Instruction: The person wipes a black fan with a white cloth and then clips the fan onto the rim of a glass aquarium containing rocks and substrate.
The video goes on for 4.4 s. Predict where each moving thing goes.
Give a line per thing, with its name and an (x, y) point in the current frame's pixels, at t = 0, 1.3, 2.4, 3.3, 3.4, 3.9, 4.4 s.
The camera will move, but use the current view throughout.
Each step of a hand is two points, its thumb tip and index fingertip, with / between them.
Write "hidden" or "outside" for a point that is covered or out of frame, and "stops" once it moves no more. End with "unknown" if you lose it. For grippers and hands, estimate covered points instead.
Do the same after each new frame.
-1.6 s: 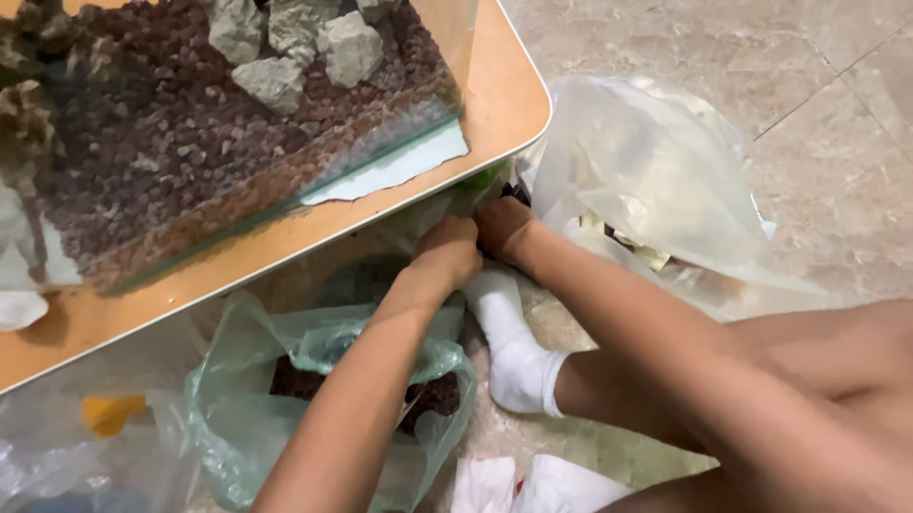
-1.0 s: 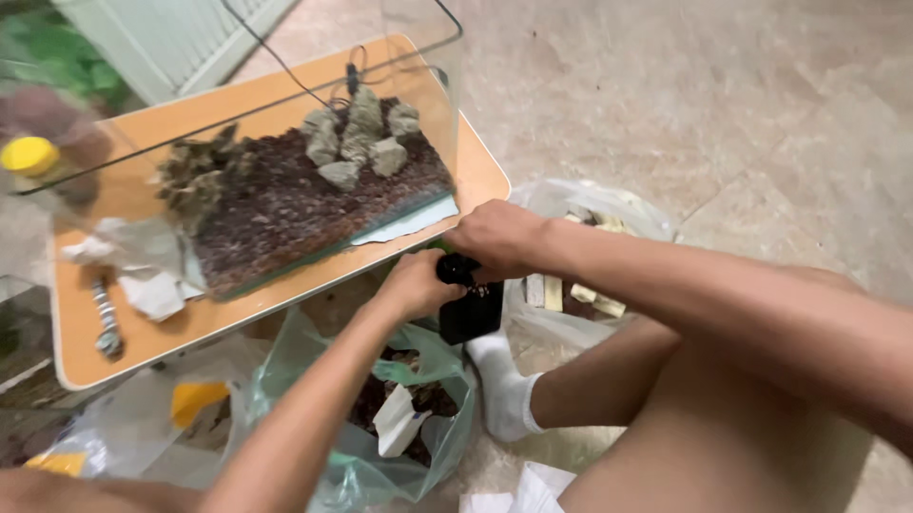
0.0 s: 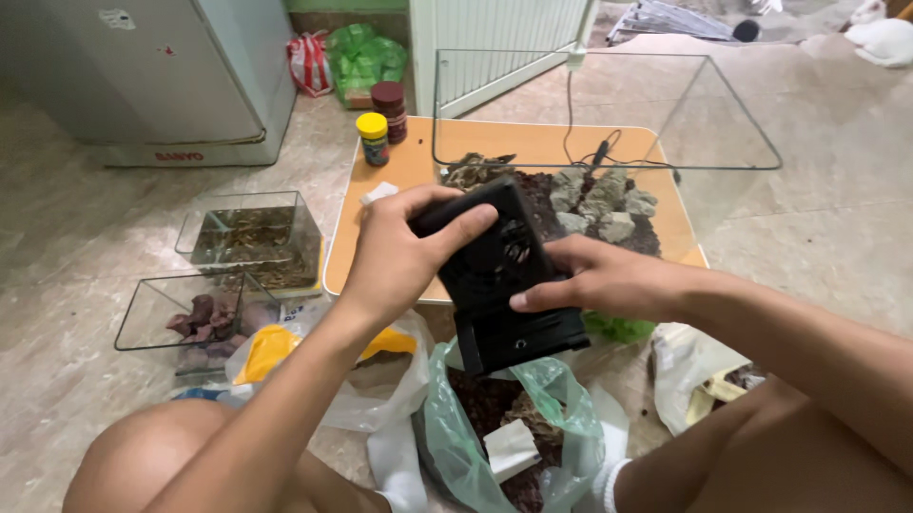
black clip-on fan: (499, 278) (336, 223) (457, 289) (496, 310) (493, 314) (495, 300) (513, 261)
white cloth: (379, 195) (405, 209) (476, 242) (511, 240) (549, 256) (578, 300) (577, 304)
left hand: (493, 213)/(475, 197) (338, 240)/(297, 217) (468, 296)/(461, 271) (503, 321)/(489, 291) (507, 324)/(496, 293) (484, 315)/(487, 272) (515, 243)/(516, 262)
right hand: (519, 307)/(511, 306) (405, 249)/(389, 232) (474, 239)/(471, 220) (518, 242)/(510, 230) (501, 310)/(481, 301) (539, 230)/(520, 248) (546, 197)/(501, 238)

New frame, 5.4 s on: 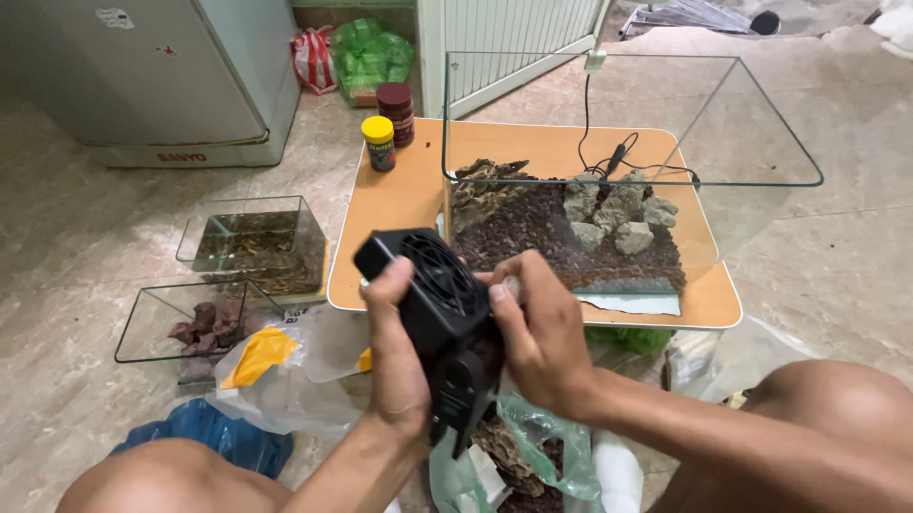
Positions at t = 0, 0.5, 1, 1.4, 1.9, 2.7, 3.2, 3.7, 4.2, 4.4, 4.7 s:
black clip-on fan: (444, 325) (451, 339) (450, 359) (471, 361) (471, 359) (508, 374) (514, 380) (529, 370) (512, 365) stops
white cloth: (511, 289) (528, 380) (562, 407) (543, 461) (548, 462) (595, 487) (604, 490) (632, 445) (629, 476) stops
left hand: (401, 265)/(472, 271) (418, 282)/(494, 333) (443, 305)/(479, 324) (476, 317)/(457, 315) (480, 330)/(456, 346) (528, 346)/(489, 363) (535, 351)/(495, 371) (551, 338)/(487, 345) (540, 337)/(470, 349) stops
right hand: (501, 286)/(497, 290) (459, 460)/(443, 384) (537, 497)/(499, 479) (503, 427)/(530, 418) (505, 434)/(532, 428) (546, 441)/(557, 433) (556, 445)/(568, 440) (608, 379)/(587, 395) (588, 412)/(596, 409) (568, 406)/(573, 400) (581, 386)/(590, 351)

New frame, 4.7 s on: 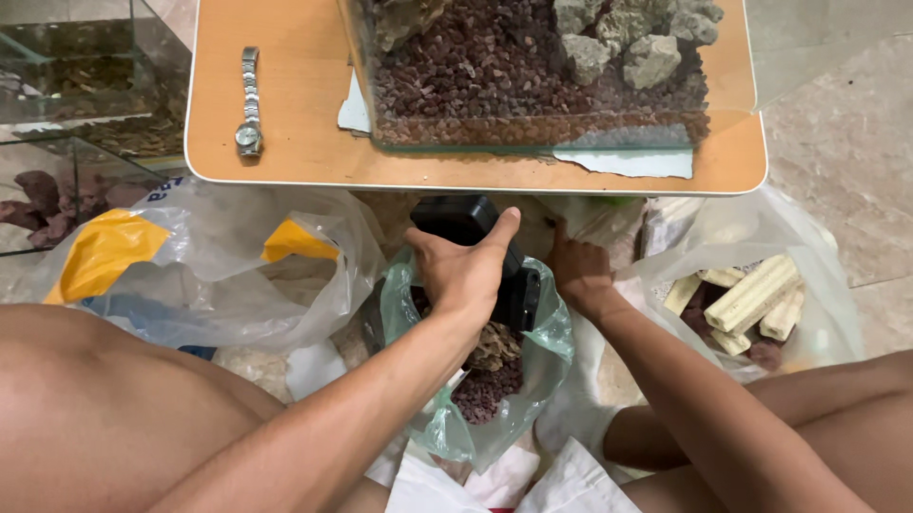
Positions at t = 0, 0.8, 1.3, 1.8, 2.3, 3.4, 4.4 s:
black clip-on fan: (474, 256) (463, 286) (512, 309) (491, 220) (470, 267) (395, 272) hidden
left hand: (512, 216)/(424, 228) (482, 247)/(464, 251) (520, 261)/(503, 262) (425, 54)/(455, 155) (557, 247)/(399, 86) unknown
right hand: (552, 258)/(565, 218) (527, 245)/(528, 242) (565, 256)/(574, 249) (548, 139)/(493, 126) (487, 224)/(457, 197) (457, 255)/(536, 293) outside

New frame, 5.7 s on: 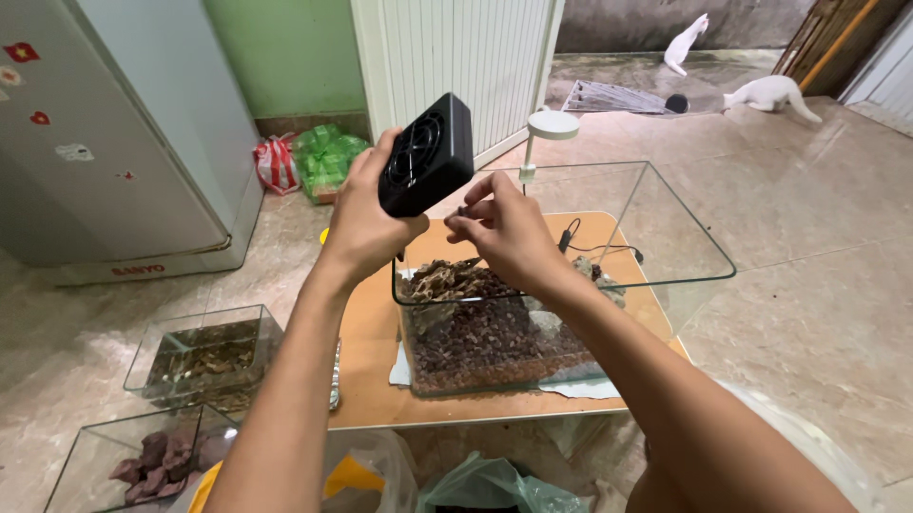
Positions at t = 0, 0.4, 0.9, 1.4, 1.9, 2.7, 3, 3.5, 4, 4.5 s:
black clip-on fan: (424, 164) (406, 160) (417, 153) (421, 153) (427, 171) (447, 189) (422, 176) stops
left hand: (421, 223)/(404, 126) (444, 215)/(392, 124) (445, 205)/(398, 116) (445, 206)/(406, 118) (439, 225)/(403, 143) (417, 231)/(403, 234) (395, 230)/(398, 244) (403, 226)/(396, 235) (395, 228)/(396, 233) (396, 230)/(394, 236)
right hand: (453, 225)/(463, 203) (420, 217)/(414, 200) (426, 217)/(421, 202) (419, 215)/(417, 206) (422, 223)/(422, 213) (393, 232)/(416, 215) (412, 225)/(414, 215) (420, 232)/(418, 226) stops

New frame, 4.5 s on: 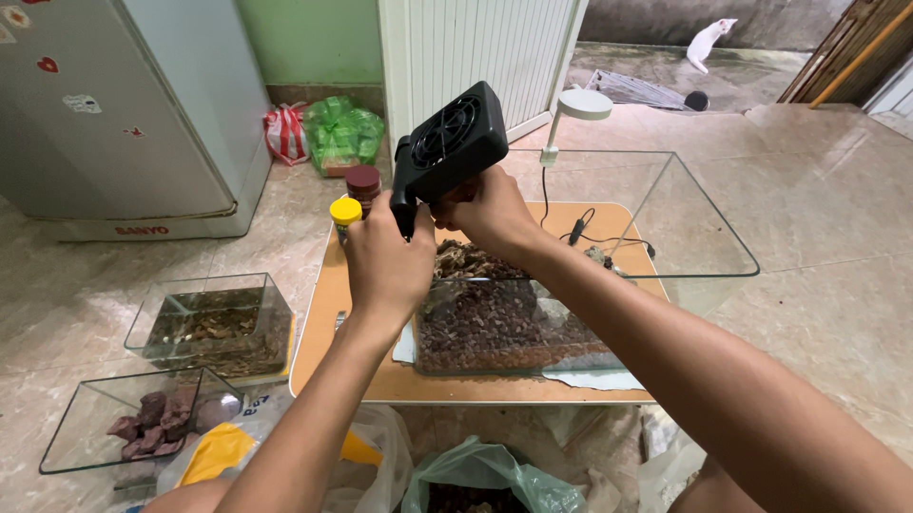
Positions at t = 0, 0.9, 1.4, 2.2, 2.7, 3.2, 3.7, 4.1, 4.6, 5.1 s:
left hand: (415, 205)/(411, 211) (415, 202)/(412, 213) (418, 220)/(411, 233) (417, 229)/(407, 240) (429, 223)/(416, 225) stops
right hand: (439, 213)/(434, 208) (440, 200)/(439, 202) (436, 202)/(429, 189) (439, 203)/(435, 198) (433, 207)/(435, 188) (437, 204)/(435, 187) (438, 203)/(431, 193) (449, 202)/(436, 201) (436, 202)/(431, 211) (433, 213)/(430, 201)

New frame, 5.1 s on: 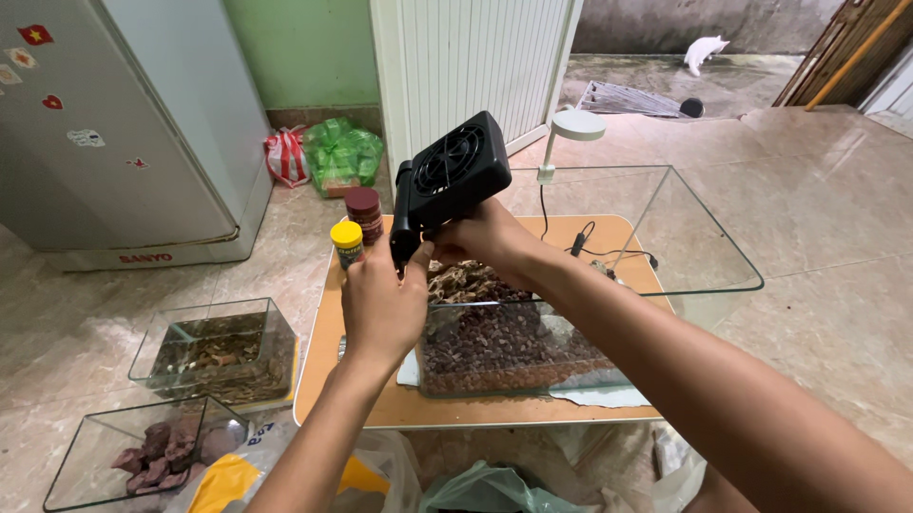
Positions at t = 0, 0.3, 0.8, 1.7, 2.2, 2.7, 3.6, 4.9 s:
right hand: (430, 237)/(427, 225) (436, 224)/(424, 236) (442, 228)/(426, 235) (435, 229)/(427, 247) (437, 228)/(427, 238) (435, 226)/(424, 236) (434, 232)/(430, 257) (420, 226)/(422, 244)

